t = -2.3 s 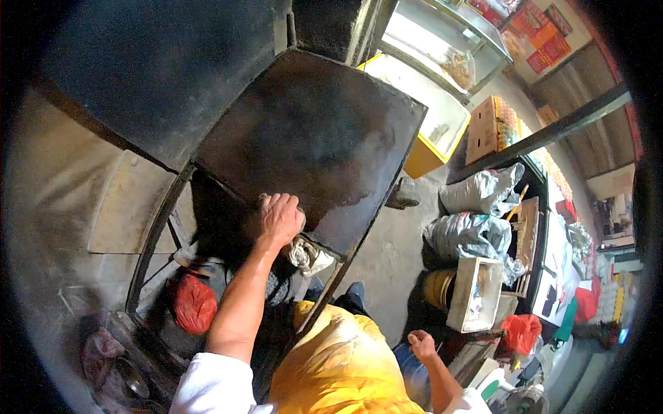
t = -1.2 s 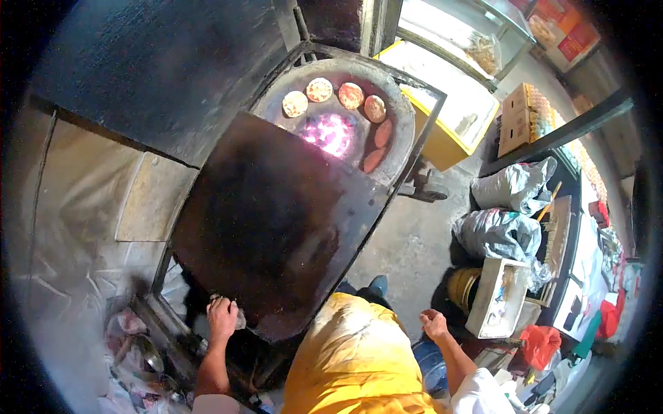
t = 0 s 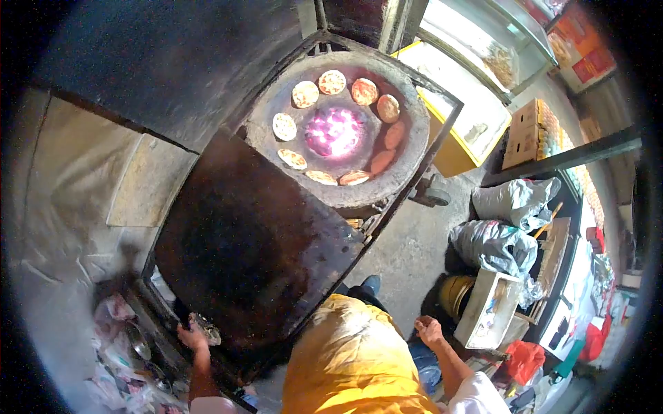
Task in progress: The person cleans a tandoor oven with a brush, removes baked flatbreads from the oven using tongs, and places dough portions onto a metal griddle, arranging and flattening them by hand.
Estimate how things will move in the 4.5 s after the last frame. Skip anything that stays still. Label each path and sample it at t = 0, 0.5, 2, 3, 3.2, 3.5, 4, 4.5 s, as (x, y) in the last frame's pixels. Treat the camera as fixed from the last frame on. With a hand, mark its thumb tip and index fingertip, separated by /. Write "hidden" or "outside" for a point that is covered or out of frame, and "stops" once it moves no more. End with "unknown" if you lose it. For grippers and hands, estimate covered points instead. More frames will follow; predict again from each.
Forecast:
dark square metal griddle plate: (252, 243) (253, 247) (255, 231) (334, 133) (335, 135) (332, 148) stops
dirty gray rag: (205, 329) (208, 330) (214, 325) (298, 200) stops
left hand: (187, 320)/(179, 323) (193, 322)/(195, 320) (197, 315)/(203, 319) (292, 190)/(296, 194) (293, 188)/(297, 191) (259, 231)/(263, 222) (299, 357)/(283, 344) (280, 376)/(264, 365)
right hand: (416, 323)/(416, 322) (417, 320)/(418, 319) (422, 316)/(424, 314) (428, 313)/(429, 313) (426, 313)/(428, 312) (422, 324)/(425, 322) (442, 336)/(442, 333) (421, 345)/(421, 343)

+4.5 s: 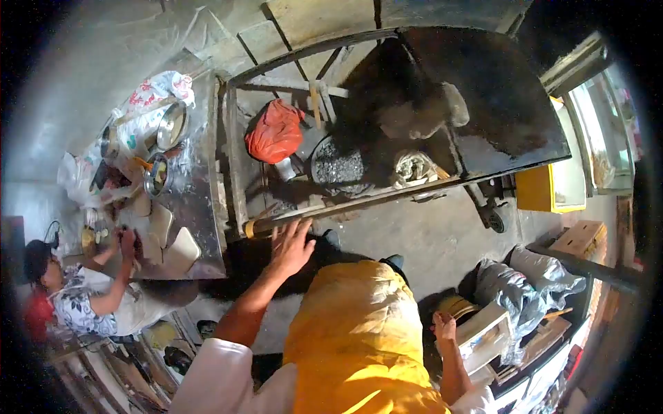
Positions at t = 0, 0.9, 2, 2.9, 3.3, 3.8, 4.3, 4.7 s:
bamboo bristle brush: hidden hidden hidden (472, 195) (465, 210) (464, 276) (471, 179) (436, 174)
left hand: (312, 242)/(308, 218) (266, 248)/(264, 226) (331, 221)/(340, 187) (333, 215)/(342, 189) (338, 217)/(342, 189) (421, 265)/(439, 242) (287, 217)/(290, 200) (252, 218)/(257, 207)
right hand: (435, 316)/(434, 315) (363, 275)/(363, 273) (451, 196)/(448, 192) (464, 190)/(469, 194) (475, 224)/(486, 220) (468, 308)/(487, 273) (458, 184)/(466, 177) (420, 176)/(427, 169)

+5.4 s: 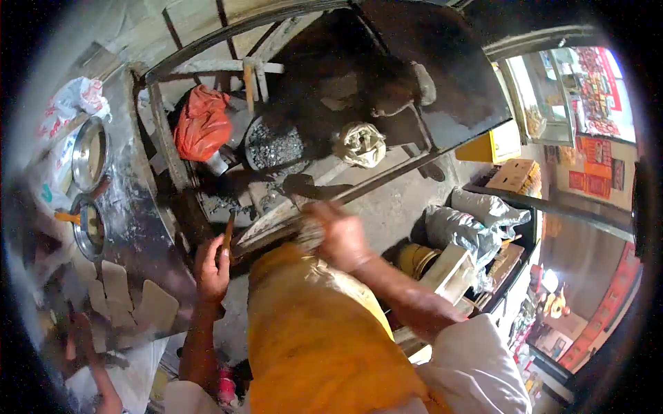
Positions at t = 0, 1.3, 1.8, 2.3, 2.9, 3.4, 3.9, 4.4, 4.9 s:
bamboo bristle brush: (311, 226) (264, 226) (370, 179) (408, 173) (413, 183) (351, 217) (198, 153) (181, 130) outside
thin orange-brown strip: (228, 234) (240, 220) (233, 223) (228, 236) stops
left hand: (223, 251)/(221, 238) (220, 271)/(216, 253) (217, 266)/(212, 261) (203, 234)/(194, 214) (152, 193)/(138, 174) (156, 187)/(133, 174) (147, 178)/(131, 167) stops
right hand: (302, 243)/(305, 213) (265, 228)/(270, 213) (364, 191)/(370, 178) (401, 192)/(409, 179) (404, 189)/(408, 175) (333, 233)/(337, 213) (194, 169)/(194, 163) (189, 131)/(187, 116) (349, 0)/(357, 1)

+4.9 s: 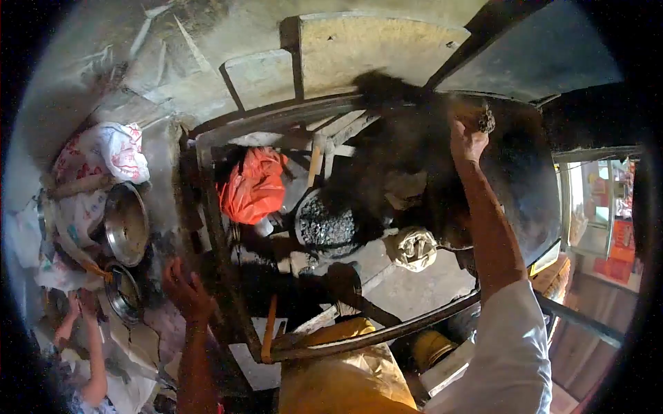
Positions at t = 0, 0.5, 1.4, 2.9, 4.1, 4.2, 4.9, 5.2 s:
dark square metal griddle plate: (518, 181) (518, 181) (518, 181) (518, 181) (518, 181) (518, 181) (499, 199) (452, 212)
dirty gray rag: (496, 224) (496, 224) (496, 224) (496, 224) (496, 224) (495, 226) (454, 242) (375, 271)
bamboo bristle brush: (456, 111) (412, 119) (317, 130) (274, 356) (515, 362) (535, 360) (529, 359) (515, 346)
left hand: (191, 272)/(177, 257) (190, 272)/(176, 258) (192, 275)/(175, 259) (192, 273)/(176, 259) (497, 264)/(507, 248) (509, 251)/(514, 236) (478, 251)/(474, 245) (396, 278)/(395, 275)
right hand: (456, 116)/(461, 114) (400, 129)/(409, 117) (306, 132)/(315, 118) (276, 365)/(275, 341) (517, 371)/(517, 362) (534, 375)/(535, 361) (518, 382)/(527, 366) (496, 370)/(500, 358)

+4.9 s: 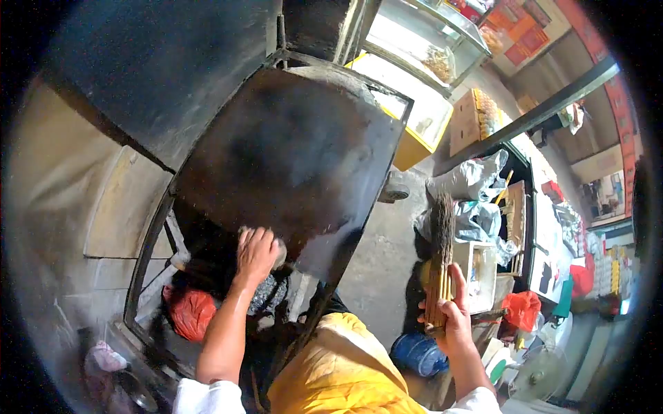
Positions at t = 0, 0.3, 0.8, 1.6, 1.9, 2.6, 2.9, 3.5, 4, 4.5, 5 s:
dark square metal griddle plate: (290, 166) (258, 222) (228, 289) (222, 294) stops
dirty gray rag: (265, 248) (235, 317) (207, 379) stops
bamboo bristle brush: (440, 264) (415, 264) (326, 311) (434, 118) (421, 115) (391, 220) (402, 247) (373, 263) (298, 147) (234, 156) (272, 71)
left hand: (276, 241)/(270, 240) (238, 314)/(234, 314) (207, 380)/(204, 380) (248, 379)/(232, 375) (291, 395)/(279, 392) (323, 393)/(320, 389) (319, 393)/(316, 389) (319, 378)/(317, 375) (359, 350)/(355, 347) (343, 342)/(343, 339) (328, 340)/(328, 338)
right hand: (441, 304)/(455, 267) (411, 305)/(414, 285) (361, 349)/(361, 315) (444, 122)/(442, 116) (427, 115)/(422, 110) (422, 221)/(413, 211) (430, 249)/(412, 244) (432, 254)/(421, 240) (311, 149)/(305, 141) (264, 150)/(256, 148) (283, 69)/(287, 66)

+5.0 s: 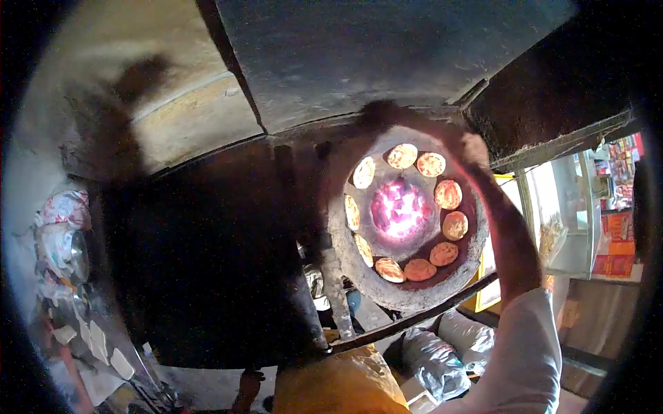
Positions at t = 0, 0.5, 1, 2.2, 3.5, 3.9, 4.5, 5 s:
bamboo bristle brush: (440, 132) (413, 137) (492, 136) (498, 165) (373, 381) (307, 395) (257, 385) hidden
left hand: (260, 369)/(262, 366) (268, 350)/(269, 348) (298, 356)/(297, 354) (291, 373)/(288, 370) outside/(277, 413) outside outside (211, 399)/(212, 395)
right hand: (451, 142)/(456, 142) (422, 151)/(422, 145) (503, 150)/(505, 141) (509, 182)/(510, 180) (379, 389)/(377, 394) (318, 403)/(316, 403) (257, 388)/(254, 379) (385, 385)/(387, 385)

